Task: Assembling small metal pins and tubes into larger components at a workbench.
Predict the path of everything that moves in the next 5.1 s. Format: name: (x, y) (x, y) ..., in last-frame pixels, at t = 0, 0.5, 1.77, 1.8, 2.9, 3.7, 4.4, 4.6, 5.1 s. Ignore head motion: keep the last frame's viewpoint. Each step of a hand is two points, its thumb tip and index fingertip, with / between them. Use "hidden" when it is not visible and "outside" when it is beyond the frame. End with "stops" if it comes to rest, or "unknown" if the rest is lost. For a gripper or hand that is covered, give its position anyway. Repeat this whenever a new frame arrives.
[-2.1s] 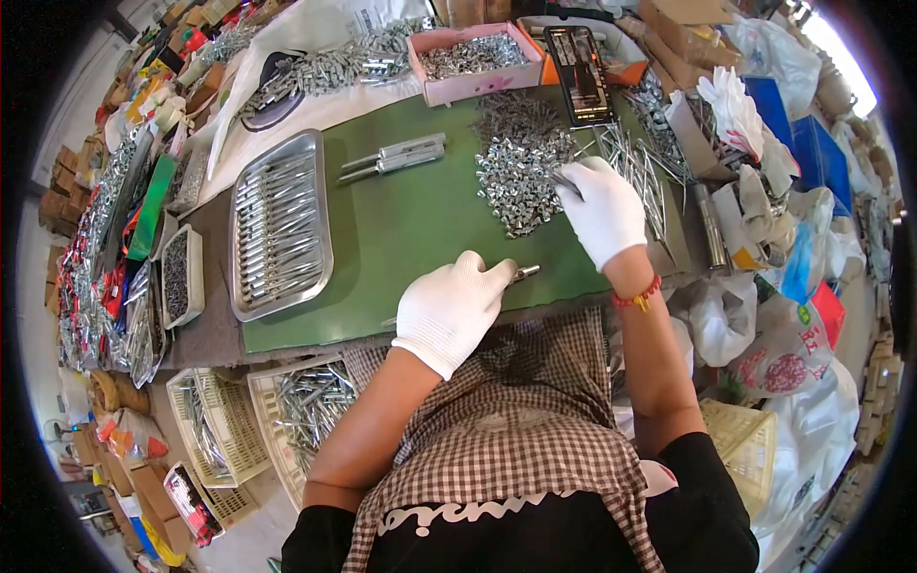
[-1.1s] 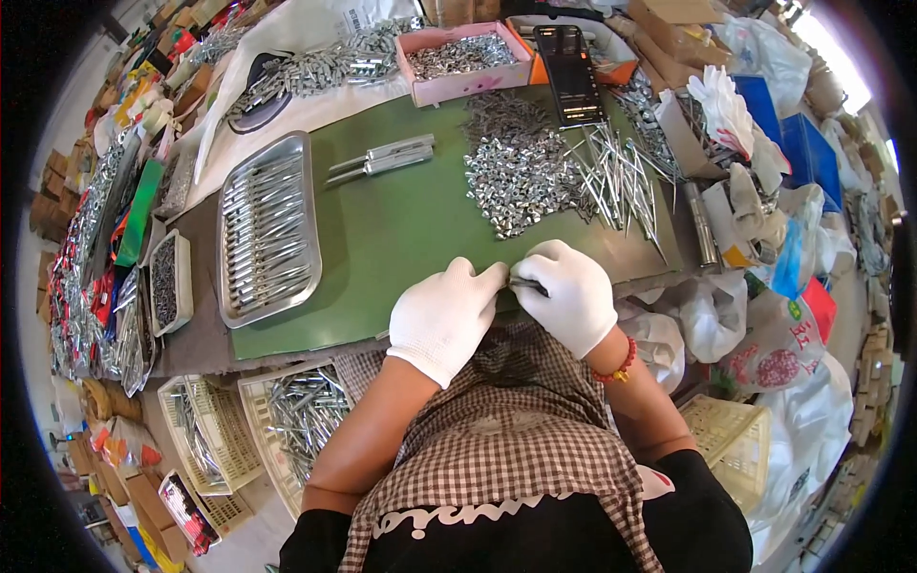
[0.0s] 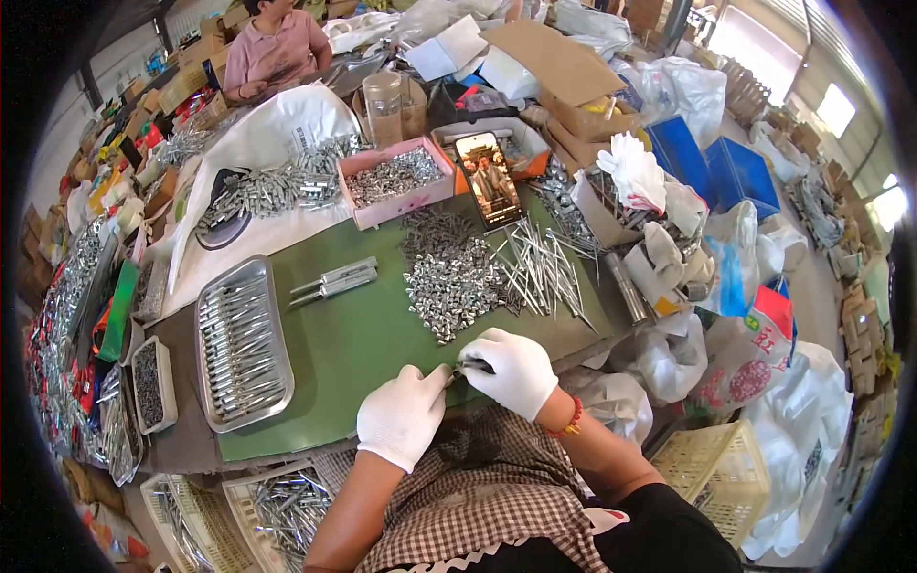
metal tube assembly with thin rod: (335, 288) (335, 288) (335, 288) (335, 288) (335, 288) (408, 379) (413, 387) (416, 387) (414, 396)
small dark metal hand tool: (477, 365) (471, 376) (488, 321) (486, 323) (479, 331) (491, 332) (491, 347) (490, 349) (494, 278)
left hand: (438, 391)/(442, 377) (436, 393)/(441, 377) (442, 390)/(442, 377) (442, 390)/(441, 379) (347, 360)/(344, 343) (441, 381)/(438, 362) (431, 385)/(441, 365) (432, 386)/(441, 367) (433, 389)/(439, 374)
right hand: (468, 366)/(467, 359) (467, 378)/(465, 371) (497, 297)/(471, 330) (494, 300)/(469, 334) (477, 312)/(462, 326) (480, 338)/(462, 343) (475, 362)/(477, 353) (475, 363)/(477, 351) (490, 281)/(490, 274)

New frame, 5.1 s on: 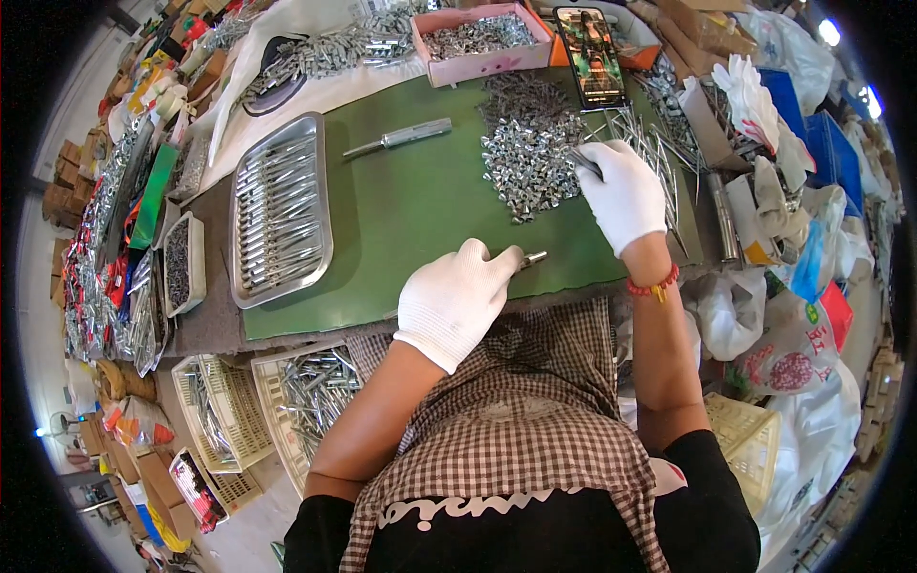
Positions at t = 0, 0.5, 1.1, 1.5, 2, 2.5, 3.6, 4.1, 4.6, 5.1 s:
small dark metal hand tool: (587, 163) (569, 187) (537, 266) (564, 249) (568, 215) (550, 264) (579, 213) (575, 226) (581, 217) (553, 208)
left hand: (496, 276)/(506, 260) (495, 276)/(507, 259) (499, 278)/(510, 257) (500, 276)/(510, 256) (500, 277)/(510, 261) (501, 278)/(511, 257) (505, 276)/(513, 256) (513, 269)/(504, 264) (339, 397)/(330, 393) (423, 134)/(417, 118)
right hand: (582, 165)/(583, 158) (561, 193)/(560, 183) (540, 268)/(537, 255) (548, 250)/(552, 236) (568, 221)/(570, 211) (544, 265)/(539, 250) (563, 197)/(544, 209) (592, 190)/(560, 241) (601, 182)/(569, 226) (544, 215)/(523, 209)

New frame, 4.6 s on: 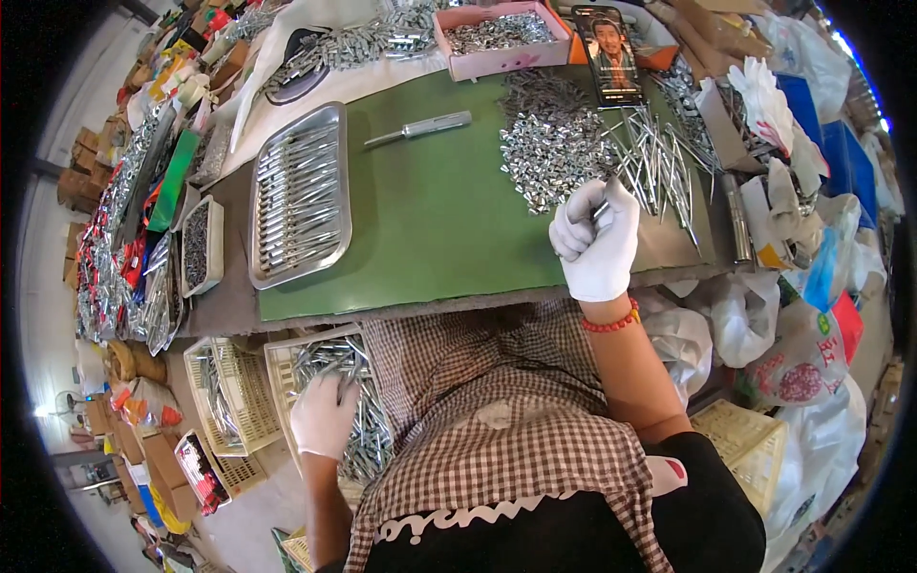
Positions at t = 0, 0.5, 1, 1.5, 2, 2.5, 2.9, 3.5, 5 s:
metal tube assembly with thin rod: (418, 129) (418, 129) (511, 237) (502, 256) (493, 266) stops
small dark metal hand tool: (599, 211) (572, 202) (604, 222) (595, 238) (624, 191) (597, 207) (554, 256) (589, 195) (594, 194)
left hand: (351, 378)/(343, 374) (449, 125)/(443, 110) (534, 249)/(536, 227) (516, 259)/(535, 238) (519, 262)/(533, 246) stops
right hand: (620, 178)/(588, 219) (564, 208)/(543, 201) (589, 226)/(568, 218) (571, 245)/(568, 241) (610, 195)/(608, 183) (582, 211)/(582, 199) (552, 260)/(558, 247) (582, 201)/(591, 193) (590, 200)/(599, 196)

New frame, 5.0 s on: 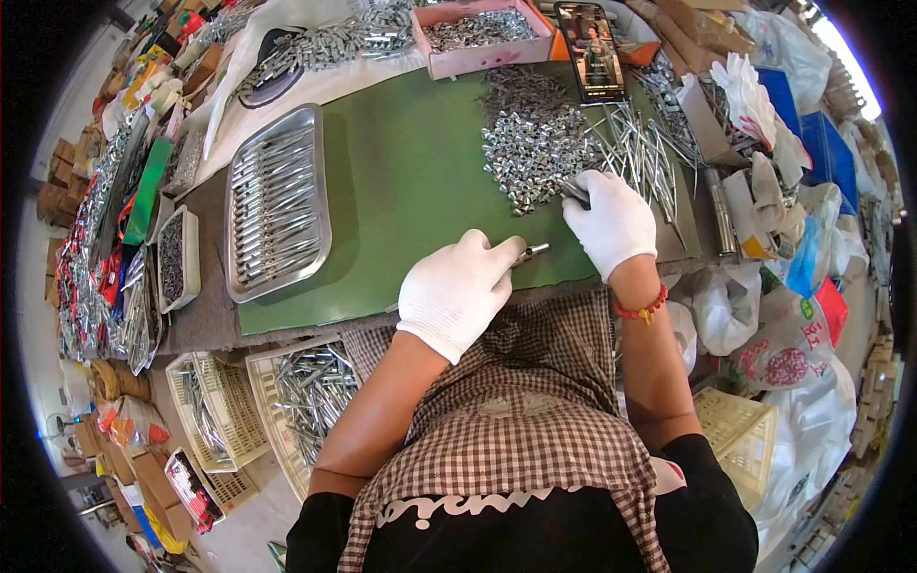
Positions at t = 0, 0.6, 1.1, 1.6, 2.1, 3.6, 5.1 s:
small dark metal hand tool: (575, 191) (575, 209) (563, 251) (547, 253) (560, 231) hidden hidden
left hand: (497, 269)/(509, 252) (498, 268)/(509, 253) (498, 267)/(510, 249) (497, 269)/(510, 247) (501, 272)/(516, 246) (289, 416)/(279, 415) (322, 425)/(330, 423)
right hand: (571, 197)/(579, 192) (570, 207)/(572, 204) (548, 253)/(549, 244) (541, 253)/(545, 247) (544, 234)/(551, 227) (783, 175)/(786, 154) (632, 232)/(639, 207)

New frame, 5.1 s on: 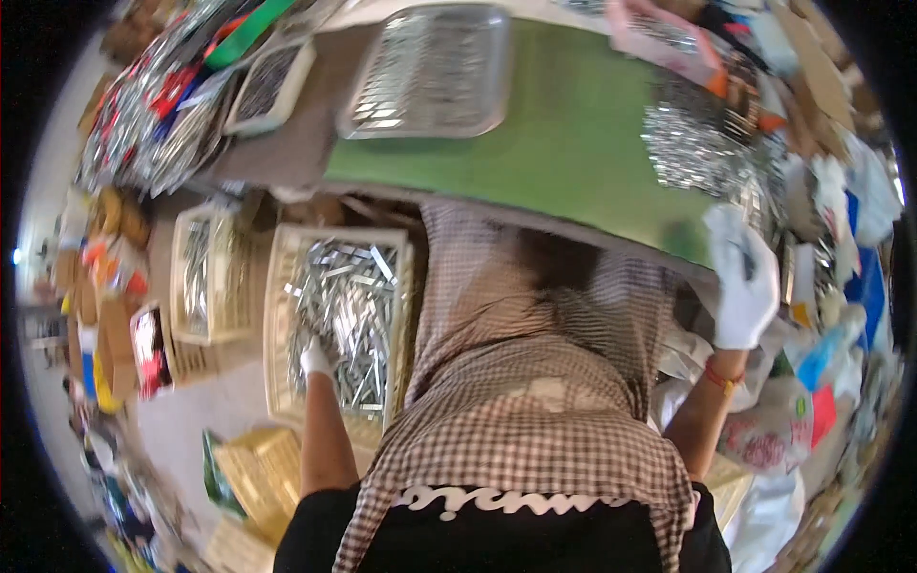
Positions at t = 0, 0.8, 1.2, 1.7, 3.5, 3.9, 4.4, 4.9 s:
small whitish rag: hidden (575, 29) (561, 91) (715, 206) hidden hidden hidden hidden
yellow plastic basket of tubes: (725, 487) (725, 487) (725, 487) (725, 487) (725, 487) (725, 487) (725, 487) (647, 514)
left hand: (315, 329)/(323, 330) (508, 289)/(519, 277) (510, 285)/(521, 276) (515, 287)/(526, 278) (475, 265)/(497, 251) (472, 258)/(493, 235) (524, 206)/(549, 194) (553, 171)/(556, 155)
right hand: (734, 249)/(744, 232) (567, 42)/(571, 48) (564, 108)/(553, 99) (723, 241)/(710, 220) (736, 75)/(729, 72) (728, 81)/(727, 73) (765, 286)/(768, 278) (659, 548)/(655, 553)

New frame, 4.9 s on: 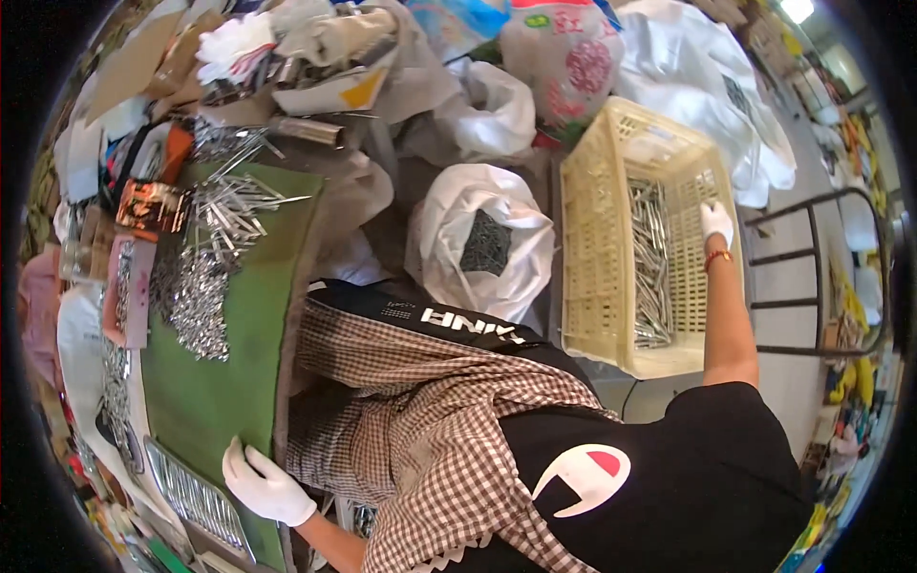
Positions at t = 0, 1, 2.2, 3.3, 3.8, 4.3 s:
yellow plastic basket of tubes: (648, 236) (640, 244) (601, 354) stops
bunch of shiny metal tubes: hidden hidden (662, 181) (306, 366) (394, 345) (387, 370)
left hand: (245, 450)/(234, 441) (241, 444)/(232, 437) (332, 383)/(322, 372) (279, 351)/(290, 336) (364, 331)/(371, 306) (406, 350)/(401, 328)
right hand: (698, 202)/(704, 202) (601, 339)/(595, 311) (664, 197)/(666, 184) (401, 320)/(356, 295) (366, 328)/(346, 294) (385, 430)/(358, 444)

